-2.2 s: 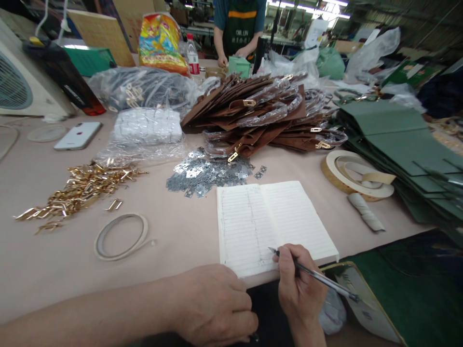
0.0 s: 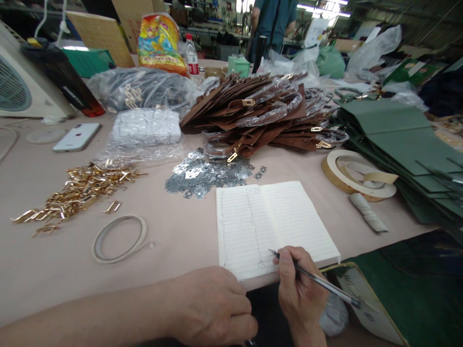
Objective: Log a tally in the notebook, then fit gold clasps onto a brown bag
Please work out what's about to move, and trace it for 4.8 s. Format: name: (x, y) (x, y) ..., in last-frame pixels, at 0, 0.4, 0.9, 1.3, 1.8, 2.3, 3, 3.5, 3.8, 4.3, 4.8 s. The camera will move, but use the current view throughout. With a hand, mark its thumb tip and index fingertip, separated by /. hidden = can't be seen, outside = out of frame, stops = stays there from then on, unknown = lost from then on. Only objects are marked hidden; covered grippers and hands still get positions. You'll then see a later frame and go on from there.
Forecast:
left hand: (249, 345)/(243, 331) outside/(248, 332) outside/(256, 332) outside/(253, 337) outside/(253, 335) outside/(253, 336) outside/(252, 337) outside/(253, 337) outside/(250, 336) (244, 346)/(248, 336) (241, 346)/(249, 337)

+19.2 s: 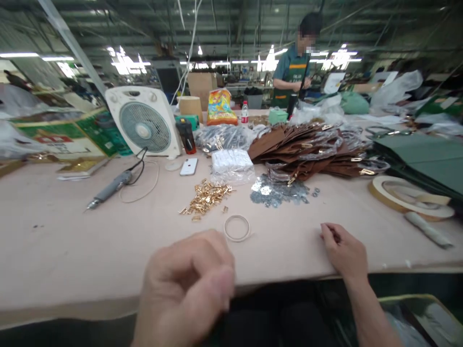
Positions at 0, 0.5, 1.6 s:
thin tape roll: (237, 227) (233, 229) (183, 213)
left hand: (212, 241)/(208, 280) (243, 246)/(245, 233) (270, 210)/(279, 208)
right hand: (323, 229)/(323, 228) (321, 231)/(322, 230) (340, 141)/(336, 141)

